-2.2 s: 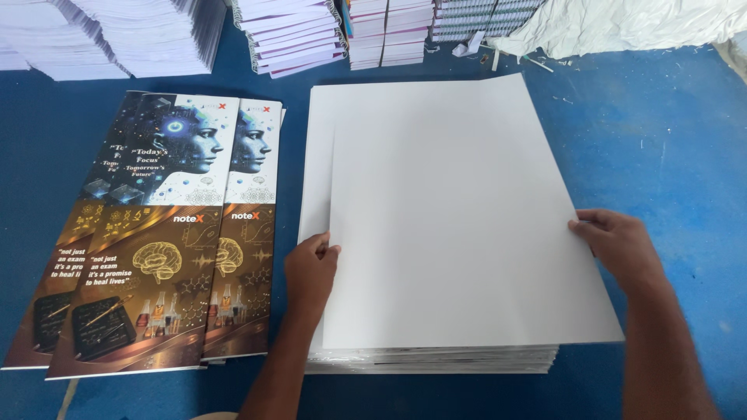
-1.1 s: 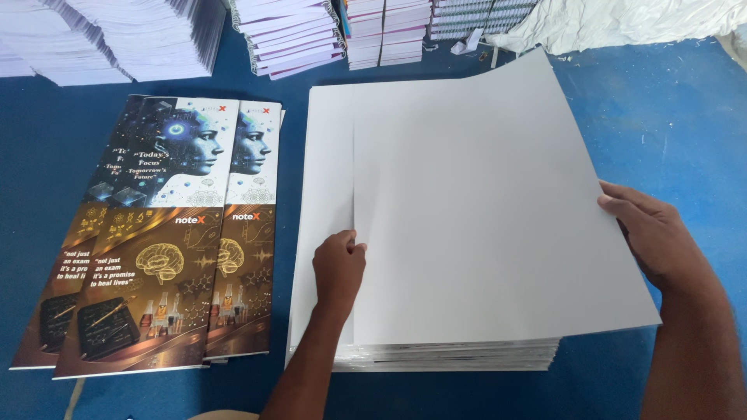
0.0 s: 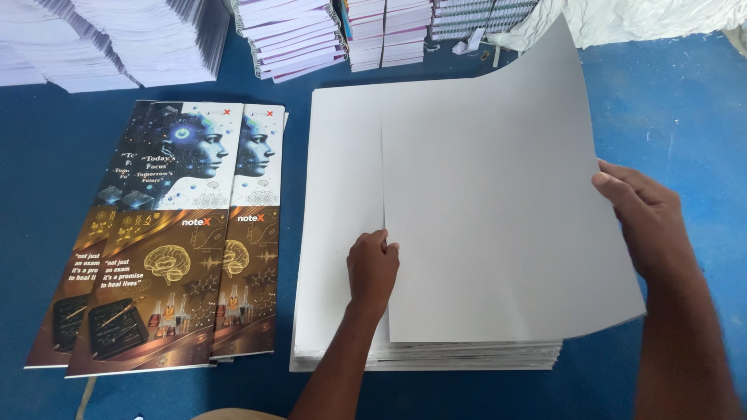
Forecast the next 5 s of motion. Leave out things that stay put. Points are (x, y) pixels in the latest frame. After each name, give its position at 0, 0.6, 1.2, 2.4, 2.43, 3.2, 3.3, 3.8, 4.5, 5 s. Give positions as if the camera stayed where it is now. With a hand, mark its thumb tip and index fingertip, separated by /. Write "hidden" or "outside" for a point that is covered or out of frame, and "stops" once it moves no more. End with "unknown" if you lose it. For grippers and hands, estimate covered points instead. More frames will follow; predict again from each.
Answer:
glossy printed notebook cover sheet: (502, 204) (481, 205) (476, 201) (457, 193) (456, 193) (442, 194) (442, 194) (436, 190) stops
left hand: (395, 248)/(386, 235) (396, 247)/(386, 235) (396, 248)/(386, 237) (392, 246)/(380, 231) (392, 245)/(380, 231) (386, 248)/(379, 231) (384, 242)/(385, 237) (397, 232)/(387, 252) (392, 232)/(382, 234) (390, 239)/(362, 216)
right hand: (599, 183)/(598, 168) (532, 189)/(541, 169) (506, 192)/(495, 169) (427, 236)/(454, 174) (425, 236)/(452, 175) (409, 232)/(436, 176) (409, 234)/(436, 177) (421, 209)/(442, 168) (446, 187)/(461, 152) (440, 194)/(457, 157)

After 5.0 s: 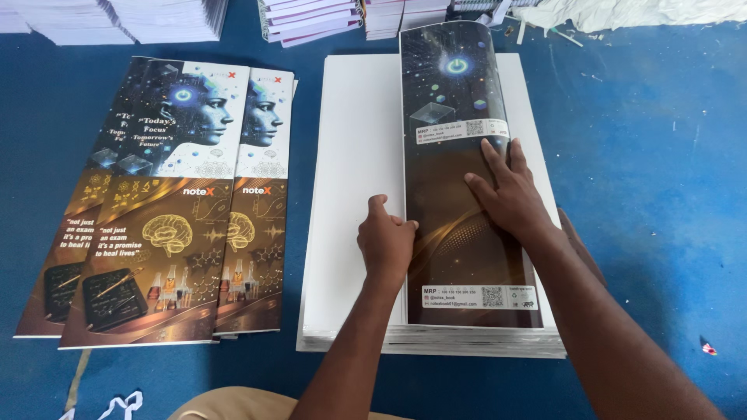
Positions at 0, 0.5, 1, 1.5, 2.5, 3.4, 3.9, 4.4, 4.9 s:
left hand: (413, 224)/(384, 199) (410, 226)/(386, 199) (408, 225)/(388, 198) (416, 223)/(416, 209) (451, 235)/(431, 182) (456, 253)/(441, 180) unknown
right hand: (468, 179)/(487, 141) (467, 179)/(484, 143) (466, 182)/(483, 146) (464, 184)/(481, 148) (462, 187)/(477, 156) (462, 189)/(478, 159) (477, 206)/(488, 174) (484, 203)/(493, 174) (553, 206)/(553, 192)

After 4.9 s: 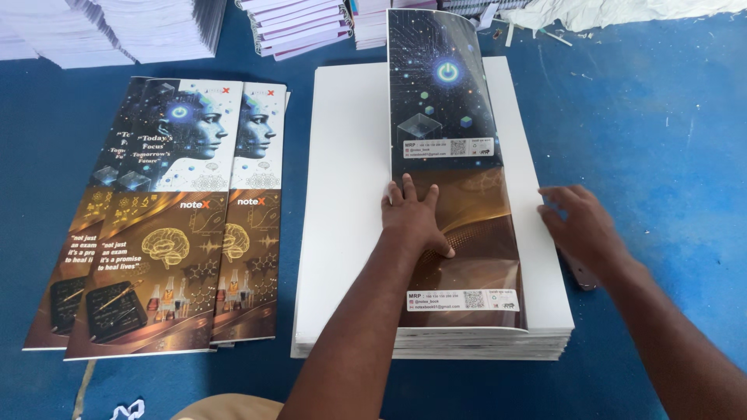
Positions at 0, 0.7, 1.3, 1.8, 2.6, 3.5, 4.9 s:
dark brown wooden creasing tool: (579, 262) (571, 251) (530, 205) (497, 250) stops
right hand: (542, 209)/(542, 195) (563, 256)/(569, 246) (540, 212)/(528, 201) (506, 257)/(492, 236) (504, 258)/(490, 230) (497, 262)/(480, 234) (496, 259)/(480, 238)

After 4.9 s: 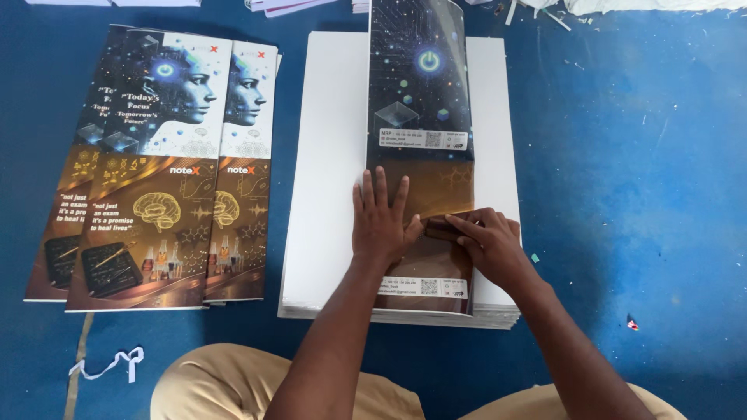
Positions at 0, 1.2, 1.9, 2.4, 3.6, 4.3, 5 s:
dark brown wooden creasing tool: (455, 231) (463, 190) (461, 163) (461, 155) (463, 122) (460, 101) (463, 83)
right hand: (461, 240)/(449, 219) (470, 193)/(459, 175) (468, 169)/(457, 150) (468, 160)/(457, 144) (470, 126)/(461, 108) (467, 107)/(463, 87) (466, 90)/(469, 70)

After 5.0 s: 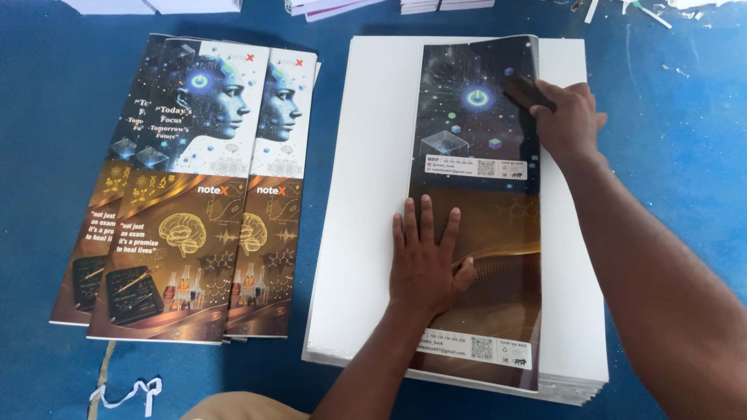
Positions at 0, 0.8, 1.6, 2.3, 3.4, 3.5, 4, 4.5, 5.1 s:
dark brown wooden creasing tool: (531, 100) (540, 75) (544, 68) (531, 96) (532, 141) (532, 148) (532, 169) (534, 188) (532, 216)
right hand: (535, 109)/(539, 84) (536, 86)/(548, 64) (540, 76)/(553, 56) (534, 107)/(540, 81) (536, 152)/(537, 124) (535, 158)/(536, 130) (535, 179)/(533, 152) (536, 199)/(529, 173) (539, 225)/(526, 198)

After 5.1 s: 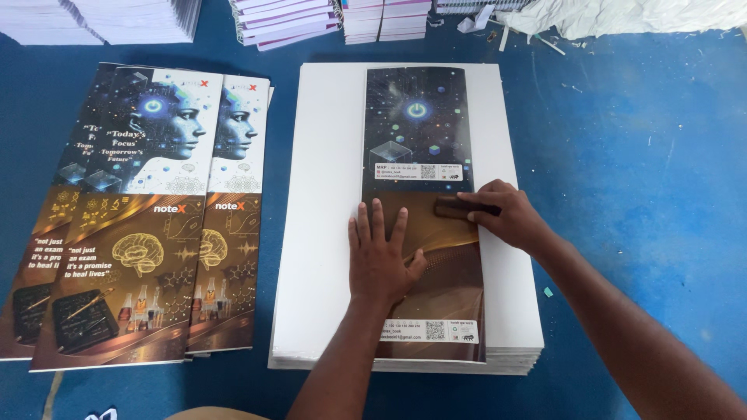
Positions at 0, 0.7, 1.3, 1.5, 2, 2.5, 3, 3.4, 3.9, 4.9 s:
dark brown wooden creasing tool: (466, 210) (468, 237) (469, 264) (469, 272) (470, 284) (471, 302) (476, 321) (482, 340) (485, 342) (543, 227)
right hand: (472, 218)/(459, 195) (472, 245)/(458, 225) (475, 269)/(458, 251) (474, 279)/(456, 260) (476, 292)/(455, 274) (482, 310)/(457, 294) (484, 325)/(466, 317) (480, 343)/(479, 340) (488, 339)/(475, 339) (548, 220)/(548, 209)

